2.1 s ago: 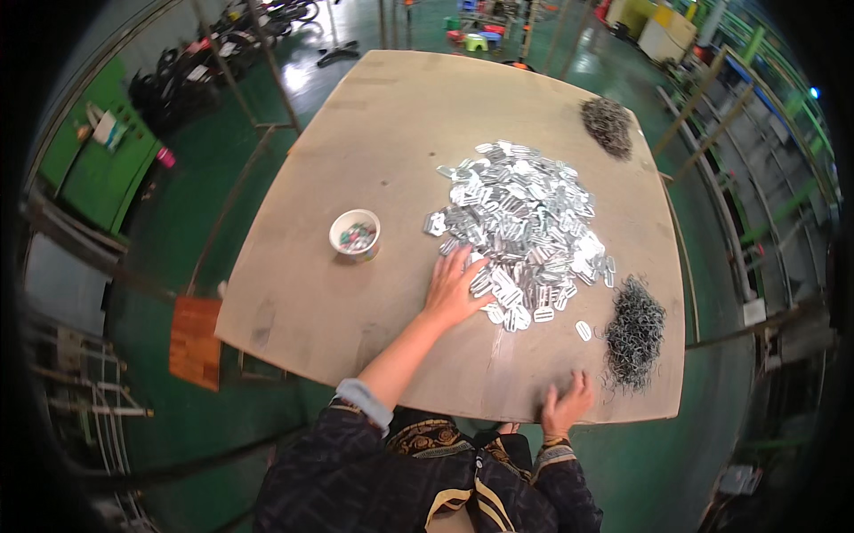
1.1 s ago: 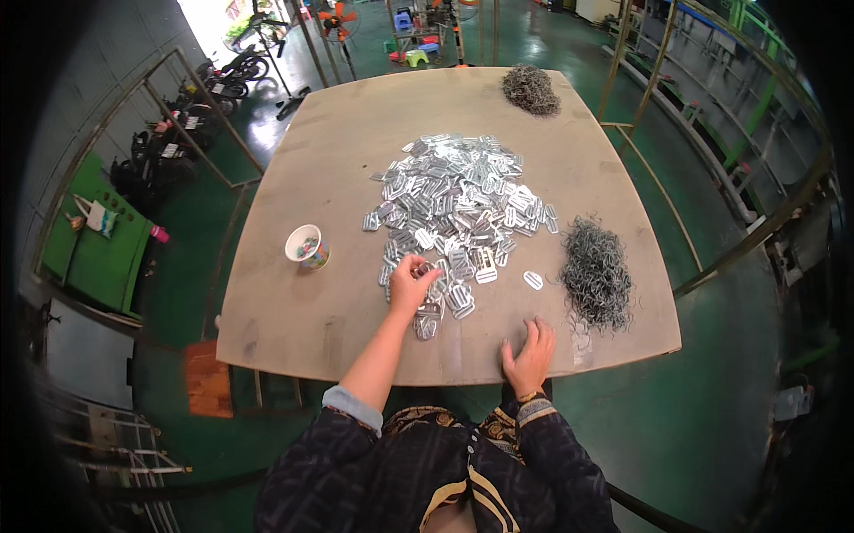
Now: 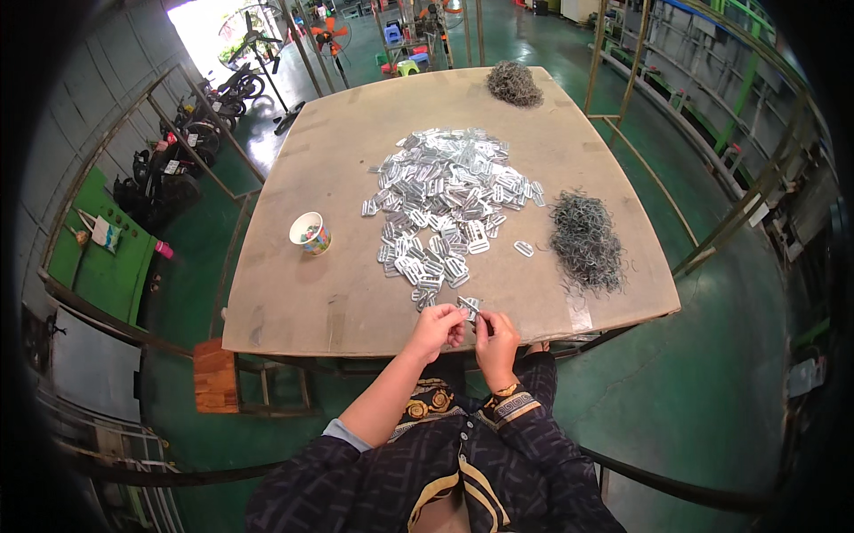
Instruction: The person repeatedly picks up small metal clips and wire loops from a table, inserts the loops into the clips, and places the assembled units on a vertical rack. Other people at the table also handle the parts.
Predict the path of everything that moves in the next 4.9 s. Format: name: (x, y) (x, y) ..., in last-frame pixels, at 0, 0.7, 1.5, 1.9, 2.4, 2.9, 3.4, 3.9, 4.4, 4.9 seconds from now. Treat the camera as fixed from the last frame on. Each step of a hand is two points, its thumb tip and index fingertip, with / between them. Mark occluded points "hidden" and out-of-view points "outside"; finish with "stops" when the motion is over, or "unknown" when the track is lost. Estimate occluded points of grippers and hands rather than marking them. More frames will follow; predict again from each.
large silver slotted clip: (468, 308) (502, 286) stops
small silver slotted clip: hidden hidden hidden (392, 274) (463, 302) (491, 305) (581, 356) (577, 318) (524, 309) hidden
large silver slotted clip: (476, 237) (476, 237) (476, 237) (476, 237) (476, 237) (476, 237) (476, 237) (476, 236) (475, 235) (516, 286)
left hand: (464, 310)/(461, 322) (428, 309)/(415, 297) (429, 277)/(424, 261) (407, 278)/(397, 275) (455, 295)/(453, 293) (458, 290)/(456, 276) (525, 291)/(525, 284) (506, 265)/(507, 252) (473, 239)/(465, 229) (504, 288)/(503, 285)
right hand: (481, 317)/(482, 314) (518, 295)/(525, 283) (480, 303)/(485, 291) (485, 303)/(487, 292) (462, 313)/(468, 297) (494, 305)/(497, 304) (572, 343)/(575, 351) (567, 319)/(566, 327) (518, 319)/(523, 314) (512, 305)/(517, 291)

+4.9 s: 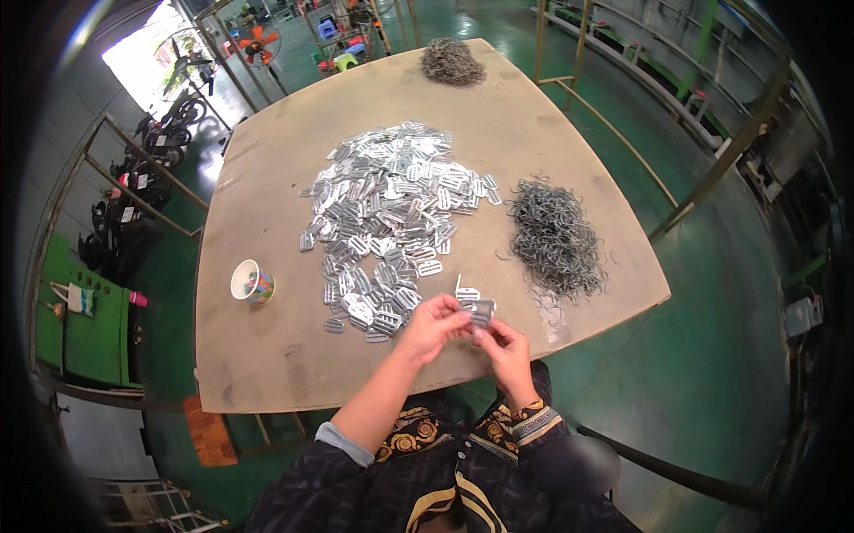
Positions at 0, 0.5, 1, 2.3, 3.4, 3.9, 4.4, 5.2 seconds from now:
large silver slotted clip: (478, 312) (573, 363) (533, 362) (410, 389) (489, 351) (530, 318) (590, 311) (494, 342)
large silver slotted clip: hidden hidden hidden (410, 298) (503, 321) (554, 299) (611, 297) (516, 323)
thin wire loop: hidden hidden (505, 276) (420, 386) (494, 335) (539, 310) (599, 307) hidden
left hand: (465, 314)/(463, 310) (504, 281)/(503, 277) (503, 275)/(504, 273) (410, 395)/(413, 390) (492, 339)/(489, 335) (514, 319)/(512, 306) (542, 331)/(545, 322) (485, 337)/(482, 329)
right hand: (477, 331)/(482, 312) (571, 362)/(571, 361) (525, 367)/(528, 357) (397, 336)/(401, 310) (505, 331)/(508, 315) (553, 307)/(559, 295) (611, 303)/(619, 290) (522, 332)/(523, 309)

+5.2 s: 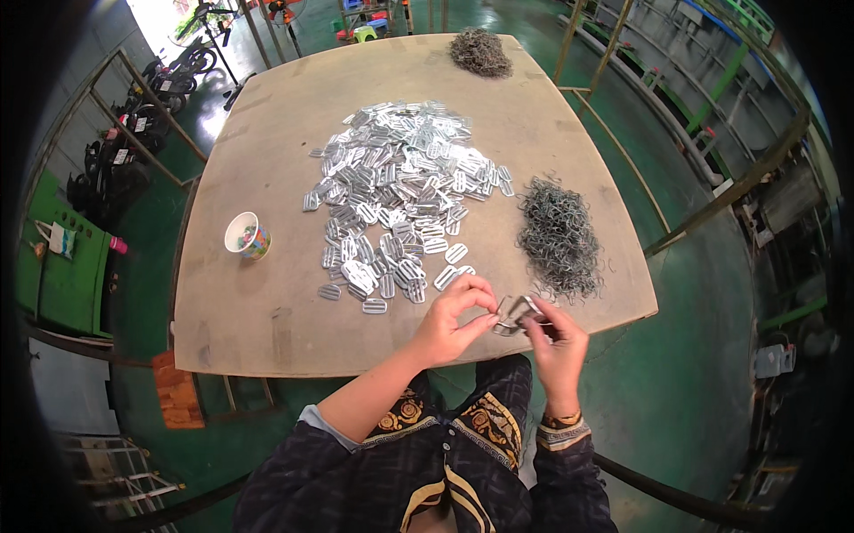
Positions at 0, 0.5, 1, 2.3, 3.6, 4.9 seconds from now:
large silver slotted clip: (504, 326) (444, 320) (413, 317) (470, 318) (510, 321) hidden
large silver slotted clip: (523, 312) (448, 306) (416, 311) (475, 315) (524, 320) hidden
large silver slotted clip: hidden hidden hidden (490, 281) (556, 312) (521, 390)
thin wire loop: (502, 305) (437, 305) (406, 303) (479, 301) (537, 324) hidden
left hand: (494, 321)/(492, 312) (432, 318)/(427, 311) (406, 316)/(399, 311) (474, 316)/(472, 309) (343, 292)/(340, 292) (523, 294)/(523, 292)
right hand: (527, 322)/(532, 299) (453, 319)/(454, 285) (457, 242)/(461, 227) (498, 287)/(504, 250) (569, 320)/(586, 288) (518, 394)/(523, 375)

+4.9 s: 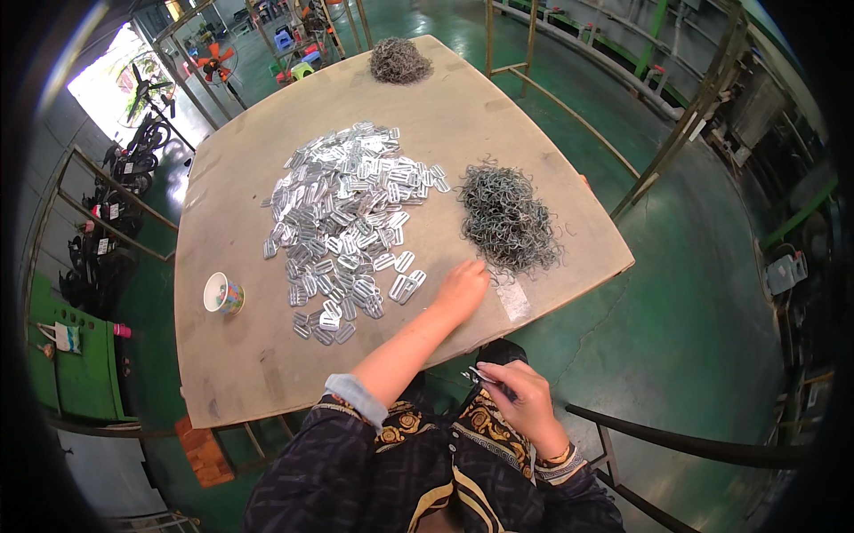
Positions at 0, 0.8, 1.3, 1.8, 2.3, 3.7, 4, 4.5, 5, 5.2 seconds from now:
large silver slotted clip: (487, 378) (473, 366) (455, 382) (453, 389) (452, 375) stops
large silver slotted clip: hidden (430, 323) (430, 323) (441, 321) (455, 356) (462, 381) (461, 378) (467, 376) stops
small silver slotted clip: hidden hidden hidden hidden hidden hidden hidden hidden (368, 313) (290, 341)
thin wire loop: (491, 276) (464, 369) (449, 380) (448, 385) (453, 367) hidden hidden hidden hidden hidden
left hand: (482, 282)/(483, 280) (461, 380)/(457, 373) (446, 389)/(446, 385) (443, 393)/(442, 390) (452, 385)/(445, 382) (329, 282)/(321, 268) (371, 265)/(364, 245) (382, 297)/(382, 271) (373, 318)/(361, 311) (294, 339)/(286, 336)
right hand: (487, 383)/(483, 364) (480, 377)/(479, 347) (468, 388)/(467, 352) (444, 326)/(451, 315) (460, 361)/(467, 353) (471, 386)/(473, 380) (469, 382)/(470, 376) (474, 380)/(477, 377) stops

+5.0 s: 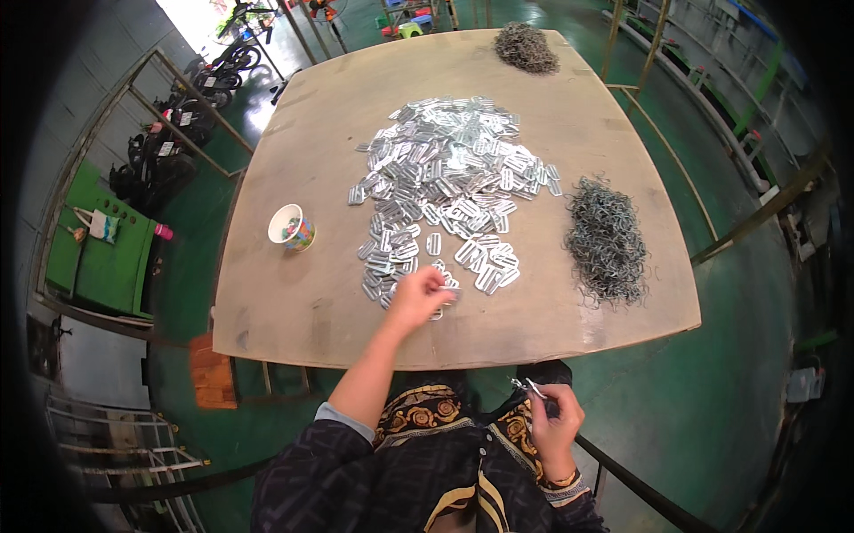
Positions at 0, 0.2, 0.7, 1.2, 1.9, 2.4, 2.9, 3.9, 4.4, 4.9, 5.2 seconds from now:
small silver slotted clip: (450, 294) (353, 297) (337, 309) stops
small silver slotted clip: hidden hidden hidden (396, 290) (325, 292) stops
thin wire loop: hidden hidden hidden hidden hidden hidden hidden (591, 299) (575, 309) (554, 321) (528, 381)
left hand: (447, 299)/(437, 288) (354, 295)/(346, 289) (386, 276)/(386, 271) (397, 289)/(385, 282) (327, 292)/(319, 287) (475, 290)/(471, 276) (480, 268)/(476, 252) (574, 303)/(574, 299) (571, 316)/(569, 311) (544, 334)/(542, 327) (519, 392)/(522, 382)

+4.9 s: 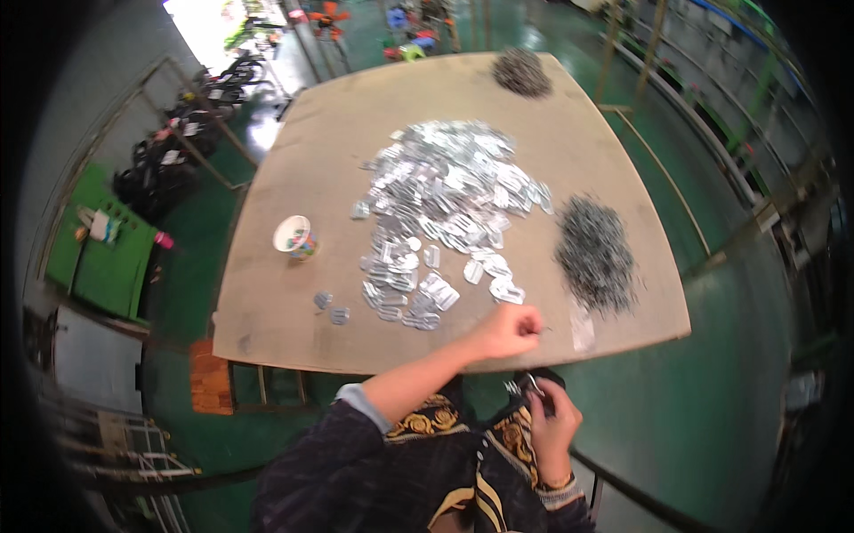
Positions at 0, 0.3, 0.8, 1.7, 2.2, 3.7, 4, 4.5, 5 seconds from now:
large silver slotted clip: (503, 321) (503, 321) (503, 321) (533, 375) (532, 371) (535, 385) stops
large silver slotted clip: (532, 386) (527, 381) (508, 396) (511, 391) (515, 389) (519, 385) stops
thin wire loop: (544, 328) (519, 382) (503, 393) (512, 386) (517, 382) hidden hidden hidden hidden
thin wire loop: hidden hidden hidden hidden hidden hidden hidden (548, 274) (545, 290)
left hand: (535, 340)/(533, 334) (510, 393)/(514, 383) (497, 399)/(496, 393) (503, 394)/(503, 387) (509, 394)/(510, 387) (558, 300)/(560, 292) (536, 314)/(533, 310) (536, 271)/(541, 268) (531, 304)/(535, 303)
right hand: (531, 394)/(540, 383) (527, 393)/(540, 373) (518, 396)/(531, 371) (533, 381)/(537, 356) (524, 384)/(534, 362) (536, 394)/(539, 388) stops

